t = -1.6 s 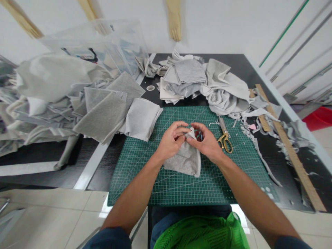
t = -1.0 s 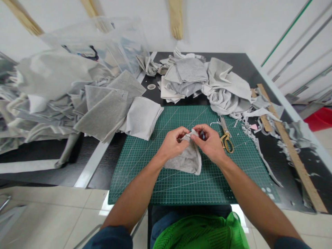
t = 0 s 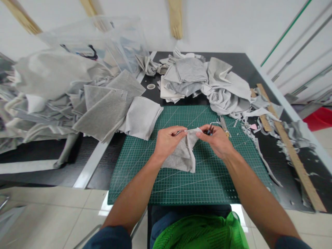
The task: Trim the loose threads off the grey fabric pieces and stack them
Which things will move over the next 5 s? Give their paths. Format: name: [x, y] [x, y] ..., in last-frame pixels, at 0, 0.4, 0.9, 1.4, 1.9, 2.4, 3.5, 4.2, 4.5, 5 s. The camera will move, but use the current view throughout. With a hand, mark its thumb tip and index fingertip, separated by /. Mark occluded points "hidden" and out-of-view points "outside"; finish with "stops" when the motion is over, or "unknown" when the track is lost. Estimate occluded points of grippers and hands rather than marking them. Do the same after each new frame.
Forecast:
small black thread snips: [210, 130] [214, 128] [208, 131] [206, 133] [206, 134] [204, 130] [195, 136] stops
left hand: [187, 132]/[187, 130] [187, 132]/[188, 131] [190, 137]/[195, 138] [190, 135]/[188, 136] [193, 135]/[192, 137] [188, 131]/[189, 132] [184, 131]/[186, 128] stops
right hand: [197, 135]/[198, 132] [200, 129]/[200, 128] [195, 130]/[196, 131] [194, 133]/[192, 132] [193, 136]/[194, 136] [194, 133]/[195, 127] [190, 138]/[188, 130] [190, 137]/[187, 132] [190, 138]/[187, 133] [190, 138]/[186, 135]

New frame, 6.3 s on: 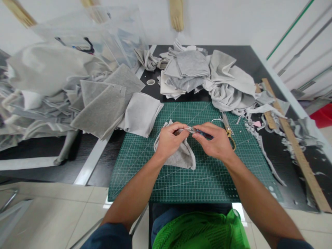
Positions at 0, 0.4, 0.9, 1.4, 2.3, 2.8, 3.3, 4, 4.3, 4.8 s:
small black thread snips: [199, 132] [199, 132] [200, 133] [204, 125] [206, 129] [205, 129] [203, 131] [202, 132] [197, 134] [197, 135]
left hand: [188, 131]/[190, 130] [189, 131]/[190, 131] [190, 131]/[190, 131] [192, 130]/[189, 129] [194, 134]/[189, 130] [195, 134]/[193, 132] [192, 135]/[194, 136] [188, 129]/[187, 131] [188, 131]/[189, 131] [188, 132]/[190, 131]
right hand: [194, 135]/[191, 129] [193, 135]/[191, 130] [194, 135]/[192, 131] [200, 127]/[201, 127] [196, 132]/[197, 136] [195, 132]/[193, 135] [191, 133]/[194, 136] [195, 133]/[192, 127] [190, 136]/[189, 129] [191, 136]/[187, 130]

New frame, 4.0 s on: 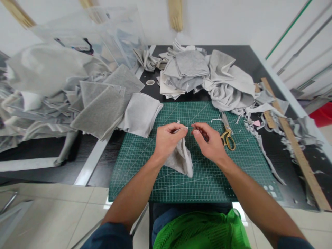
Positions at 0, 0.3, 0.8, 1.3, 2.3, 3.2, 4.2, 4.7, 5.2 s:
grey hemmed fabric piece: [180, 154] [180, 154] [180, 154] [180, 154] [184, 148] [184, 145] [183, 140] [189, 136] [200, 133]
small black thread snips: [201, 132] [197, 134] [196, 134] [196, 135] [200, 132] [206, 126] [200, 132] [219, 123] [255, 110]
left hand: [188, 129]/[187, 131] [187, 131]/[188, 131] [187, 132]/[189, 131] [187, 131]/[189, 133] [190, 133]/[184, 122] [184, 126]/[180, 114] [180, 125]/[180, 119] [172, 116]/[174, 106] [170, 105]/[169, 86]
right hand: [194, 132]/[192, 127] [190, 136]/[188, 129] [191, 136]/[187, 129] [190, 135]/[186, 132] [190, 134]/[191, 134] [198, 121]/[193, 132] [191, 142]/[192, 128] [217, 131]/[217, 131] [236, 114]/[232, 118]

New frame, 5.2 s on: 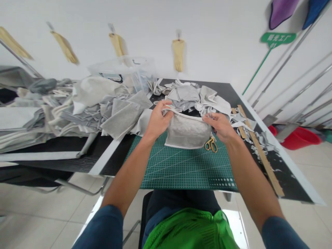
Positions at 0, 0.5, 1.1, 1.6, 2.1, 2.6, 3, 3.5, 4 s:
grey hemmed fabric piece: [187, 131] [185, 145] [184, 139] [176, 137] [149, 123] [149, 122] [151, 125] stops
small black thread snips: [212, 117] [206, 134] [204, 131] [190, 128] [163, 116] [174, 126] [191, 122] [197, 119] [200, 123]
left hand: [171, 113]/[172, 105] [173, 136]/[170, 130] [169, 137]/[169, 130] [167, 138]/[166, 139] [143, 126]/[137, 119] [157, 127]/[158, 125] [176, 115]/[176, 114] [182, 100]/[183, 100] [183, 99]/[179, 97]
right hand: [202, 118]/[203, 122] [202, 138]/[205, 141] [199, 134]/[198, 128] [188, 131]/[188, 131] [160, 118]/[158, 113] [173, 131]/[173, 128] [187, 122]/[188, 126] [194, 118]/[193, 121] [196, 122]/[195, 125]

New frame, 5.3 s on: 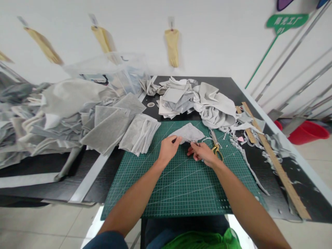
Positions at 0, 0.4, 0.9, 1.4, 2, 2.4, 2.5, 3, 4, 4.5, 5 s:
small black thread snips: [197, 145] [199, 143] [199, 143] [205, 141] [202, 143] [197, 147] [197, 146] [197, 147] [197, 148] [200, 144] [197, 143]
grey seamed fabric piece: [188, 133] [186, 150] [185, 152] [186, 151] [189, 163] [190, 167] stops
left hand: [181, 139]/[179, 146] [187, 148]/[188, 152] [183, 146]/[182, 145] [173, 138]/[174, 139] [180, 141]/[178, 140] [185, 149]/[179, 152] [185, 149]/[181, 150] [184, 146]/[185, 145] [186, 146]/[185, 147] [187, 151]/[189, 149] [185, 145]/[185, 145]
right hand: [190, 142]/[190, 150] [191, 142]/[192, 145] [191, 145]/[192, 147] [201, 142]/[200, 138] [196, 142]/[195, 143] [187, 145]/[186, 146] [187, 145]/[187, 147] [187, 146]/[186, 143] [186, 148]/[185, 145] [189, 144]/[190, 146] [191, 146]/[192, 139]

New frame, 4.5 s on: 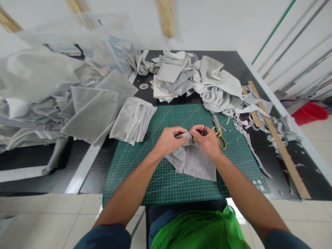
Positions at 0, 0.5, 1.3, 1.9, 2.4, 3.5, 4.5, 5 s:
small black thread snips: [204, 131] [200, 129] [196, 132] [192, 133] [191, 133] [202, 130] [204, 130] [193, 133]
left hand: [188, 139]/[190, 136] [186, 132]/[185, 132] [180, 128]/[183, 127] [182, 130]/[185, 129] [182, 130]/[185, 129] [183, 130]/[180, 127] [189, 133]/[188, 132] [184, 131]/[186, 130]
right hand: [191, 131]/[192, 133] [192, 132]/[193, 124] [189, 134]/[188, 124] [187, 134]/[185, 128] [187, 134]/[185, 132] [194, 128]/[195, 125] [194, 130]/[193, 127] [189, 135]/[188, 128]

